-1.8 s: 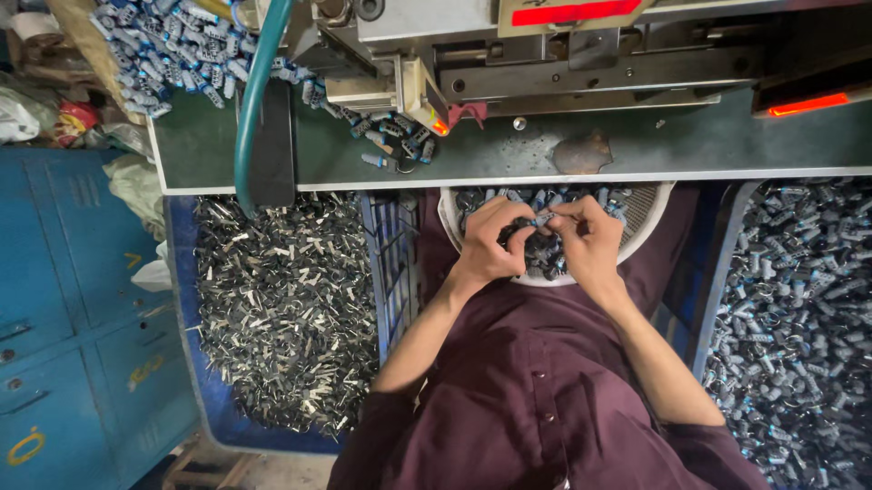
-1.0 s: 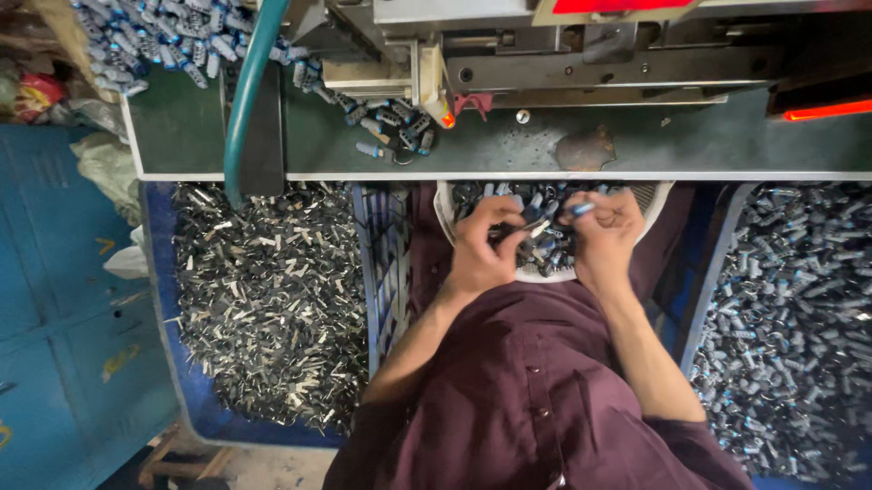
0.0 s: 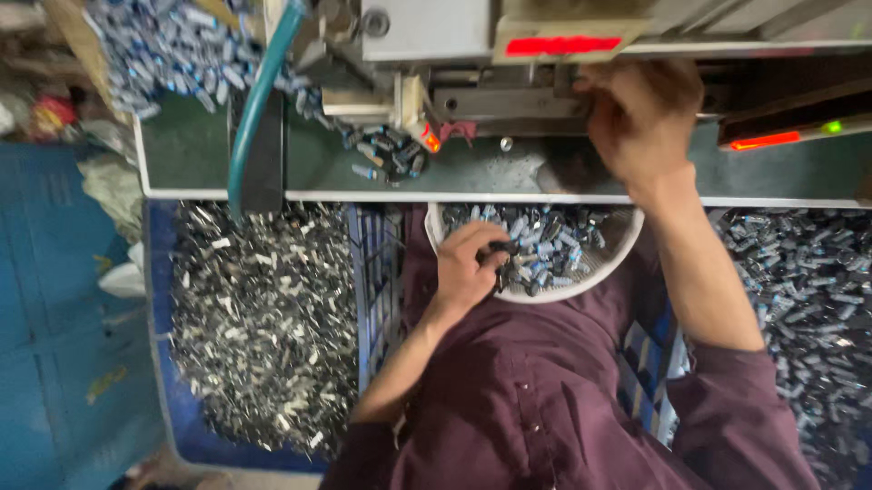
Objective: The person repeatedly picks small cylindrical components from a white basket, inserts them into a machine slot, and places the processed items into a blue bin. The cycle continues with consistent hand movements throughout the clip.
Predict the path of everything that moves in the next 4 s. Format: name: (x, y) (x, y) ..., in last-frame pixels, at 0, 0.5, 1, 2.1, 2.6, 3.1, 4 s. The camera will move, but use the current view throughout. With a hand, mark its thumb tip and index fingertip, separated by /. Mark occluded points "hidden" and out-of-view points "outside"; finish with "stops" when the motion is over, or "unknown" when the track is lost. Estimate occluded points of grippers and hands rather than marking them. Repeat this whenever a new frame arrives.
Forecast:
small blue cylindrical component: hidden hidden (509, 246) (600, 73) (583, 51) (579, 53) hidden
handful of black metal clips: (493, 252) (484, 250) (481, 248) (486, 236) (483, 231) (474, 232) (483, 238)
left hand: (505, 256)/(504, 238) (503, 252)/(503, 236) (496, 254)/(498, 240) (501, 240)/(503, 230) (501, 235)/(503, 222) (492, 232)/(494, 221) (497, 239)/(500, 229)
right hand: (623, 100)/(601, 92) (857, 166)/(837, 166) (535, 258)/(530, 234) (624, 86)/(631, 85) (615, 100)/(594, 74) (839, 129)/(868, 107) (524, 228)/(520, 223)

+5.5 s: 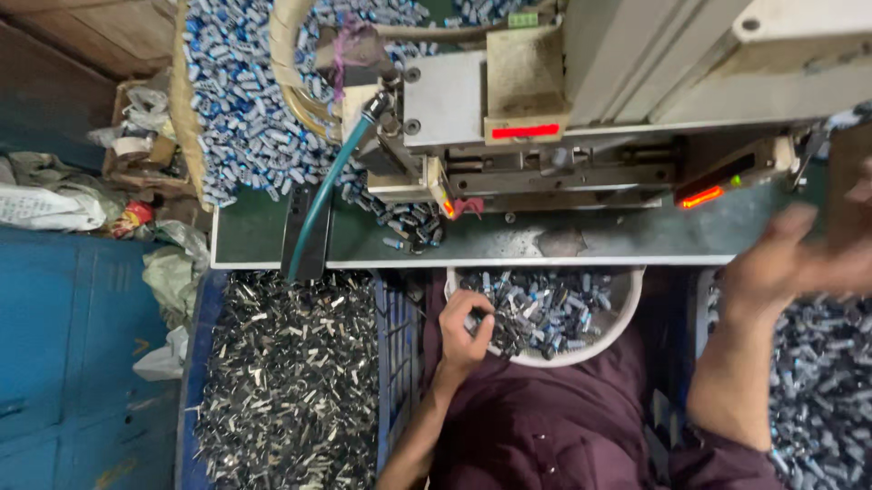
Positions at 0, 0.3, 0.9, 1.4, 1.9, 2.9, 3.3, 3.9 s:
small blue cylindrical component: hidden hidden hidden hidden (518, 295) (564, 157) (551, 156) (563, 159)
handful of black metal clips: (476, 320) (469, 311) (469, 305) (494, 293) (501, 307) (491, 312) stops
left hand: (491, 317)/(487, 310) (484, 308)/(481, 302) (483, 299)/(480, 294) (501, 302)/(499, 286) (508, 302)/(511, 297) (496, 309)/(504, 312) (499, 302)/(505, 307) (493, 307)/(497, 311)
right hand: (753, 184)/(798, 160) (787, 197)/(807, 172) (530, 288)/(522, 268) (522, 286)/(511, 271) (530, 312)/(513, 299) (580, 159)/(569, 152) (575, 175)/(558, 156) (790, 190)/(802, 160)

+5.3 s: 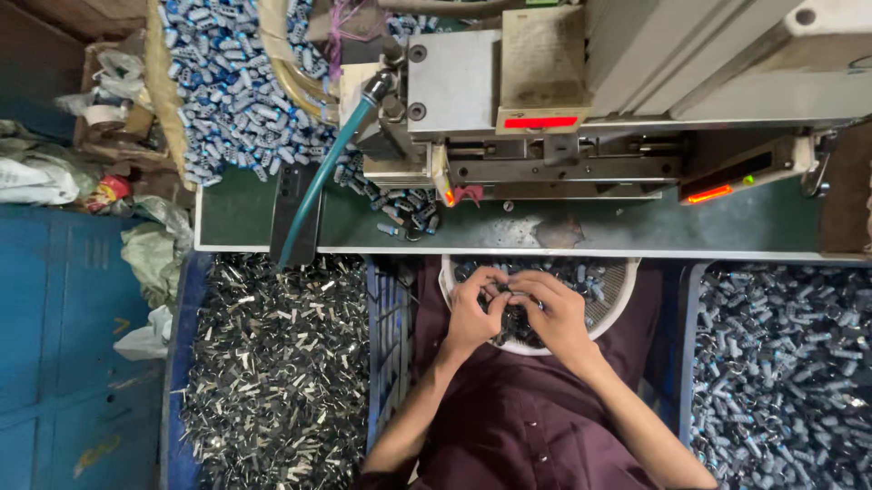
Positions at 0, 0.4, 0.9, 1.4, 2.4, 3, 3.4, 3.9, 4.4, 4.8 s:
small blue cylindrical component: (507, 289) (575, 221) (561, 139) hidden hidden hidden hidden hidden hidden hidden
small blue cylindrical component: hidden hidden hidden hidden (496, 288) (578, 177) (560, 134) (558, 140) hidden hidden
handful of black metal clips: (489, 294) (487, 289) (490, 296) (479, 292) (475, 294) (468, 306) (465, 301) (481, 299) (491, 296) (491, 295)
metal machine lever: (817, 167) (817, 167) (817, 167) (795, 156) (808, 153) (808, 153) (808, 153) (797, 149) (803, 156) (803, 156)
left hand: (506, 293)/(504, 281) (508, 295)/(502, 279) (502, 309)/(499, 284) (487, 297)/(487, 288) (492, 293)/(487, 283) (472, 309)/(474, 294) (474, 304)/(477, 292) (495, 304)/(499, 291) (506, 301)/(499, 274) (505, 296)/(496, 269)
right hand: (520, 292)/(516, 281) (584, 208)/(597, 202) (581, 169)/(565, 155) (754, 163)/(779, 149) (500, 284)/(496, 270) (582, 174)/(593, 164) (588, 170)/(570, 151) (774, 173)/(788, 164) (504, 295)/(506, 278) (510, 287)/(523, 275)

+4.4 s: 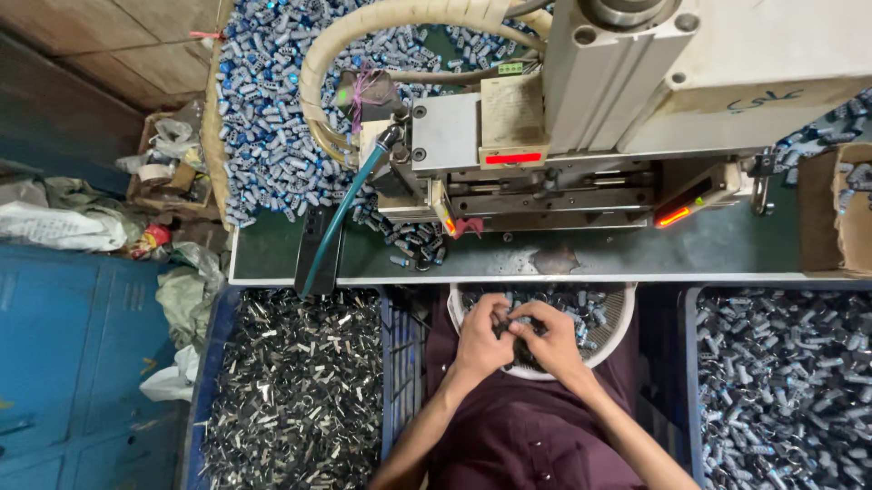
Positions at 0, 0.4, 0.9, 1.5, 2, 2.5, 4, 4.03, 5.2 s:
small blue cylindrical component: (510, 320) (522, 317) (575, 226) (553, 182) (552, 182) hidden hidden hidden hidden
small blue cylindrical component: hidden hidden hidden hidden hidden hidden (527, 325) (531, 323) (555, 189)
handful of black metal clips: (499, 327) (499, 326) (488, 330) (497, 327) (489, 319) (491, 329) (510, 342) (510, 342) (482, 335)
metal machine lever: (762, 186) (762, 186) (762, 186) (762, 186) (762, 173) (767, 192) (767, 192) (767, 192) (775, 199)
left hand: (513, 332)/(505, 306) (512, 327)/(502, 301) (492, 335)/(498, 313) (505, 331)/(510, 323) (498, 314)/(503, 316) (496, 325)/(499, 330) (514, 336)/(513, 329) (515, 337)/(514, 330) (499, 331)/(496, 327)
right hand: (511, 324)/(511, 307) (516, 317)/(529, 306) (581, 219)/(590, 215) (586, 219)/(572, 201) (746, 209)/(755, 198) (535, 359)/(534, 317) (528, 324)/(537, 312) (533, 321)/(540, 311) (761, 228)/(777, 199)

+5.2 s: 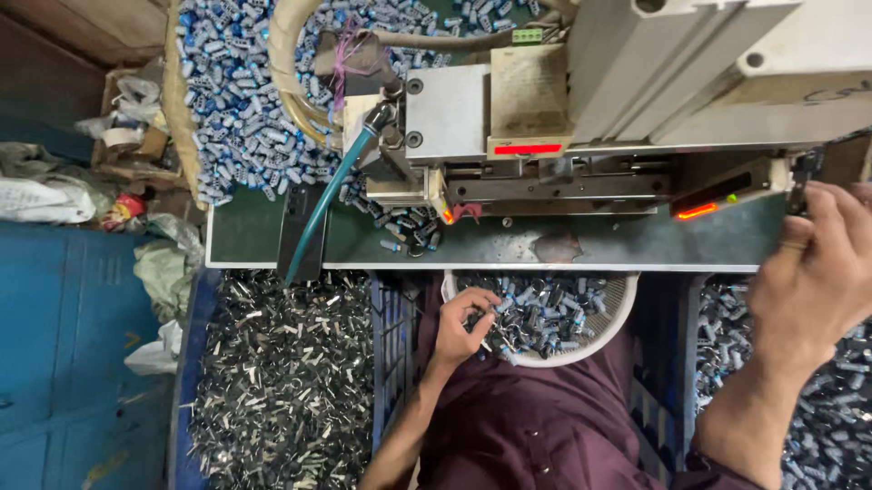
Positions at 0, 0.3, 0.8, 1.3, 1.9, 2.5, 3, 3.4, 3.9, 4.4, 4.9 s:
small blue cylindrical component: hidden hidden (503, 312) (539, 300) (558, 162) (558, 164) hidden hidden hidden hidden hidden
small blue cylindrical component: hidden hidden hidden hidden hidden hidden hidden (513, 299) (519, 307) (561, 160) (545, 165)
handful of black metal clips: (476, 318) (479, 318) (492, 324) (492, 327) (463, 313) (464, 312) (479, 307) (491, 307) (495, 309) (483, 301) (482, 300)
left hand: (493, 314)/(490, 310) (497, 314)/(494, 308) (499, 325)/(495, 304) (500, 321)/(500, 310) (474, 312)/(472, 301) (481, 308)/(478, 296) (492, 307)/(486, 294) (503, 315)/(496, 297) (509, 313)/(506, 303) (501, 303)/(499, 291) (497, 304)/(497, 295)
right hand: (782, 217)/(803, 186) (679, 248)/(700, 229) (512, 314)/(506, 301) (545, 287)/(552, 290) (584, 183)/(565, 164) (782, 220)/(792, 200) (567, 305)/(564, 296) (518, 305)/(514, 289) (524, 310)/(519, 298) (585, 170)/(581, 166) (764, 210)/(754, 218)

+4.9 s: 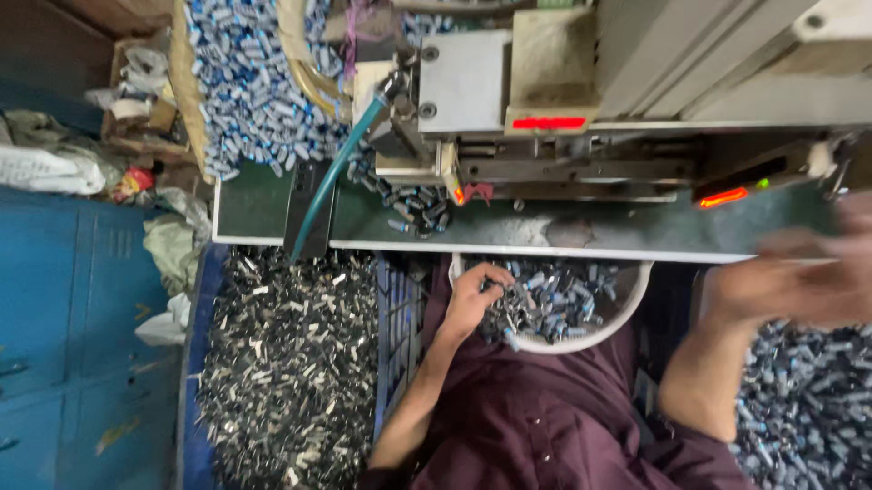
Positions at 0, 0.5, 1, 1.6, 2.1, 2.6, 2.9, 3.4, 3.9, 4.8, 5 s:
small blue cylindrical component: hidden hidden hidden (527, 286) (604, 195) (586, 145) (585, 148) hidden hidden hidden hidden
small blue cylindrical component: hidden hidden hidden hidden hidden hidden hidden hidden (547, 287) (586, 140) (583, 145)
left hand: (505, 290)/(505, 280) (503, 289)/(507, 280) (504, 290)/(505, 280) (513, 289)/(514, 279) (505, 286)/(513, 280) (486, 276)/(500, 276) (485, 281)/(497, 277) (483, 288)/(493, 285) (479, 285)/(495, 286) (511, 282)/(507, 269) (510, 282)/(506, 269)
right hand: (793, 200)/(781, 208) (812, 199)/(818, 188) (538, 290)/(537, 274) (529, 288)/(533, 275) (611, 199)/(629, 190) (613, 185)/(597, 177) (795, 221)/(794, 215) (710, 249)/(706, 233) (541, 295)/(539, 280) (609, 150)/(602, 148) (603, 155)/(592, 151)

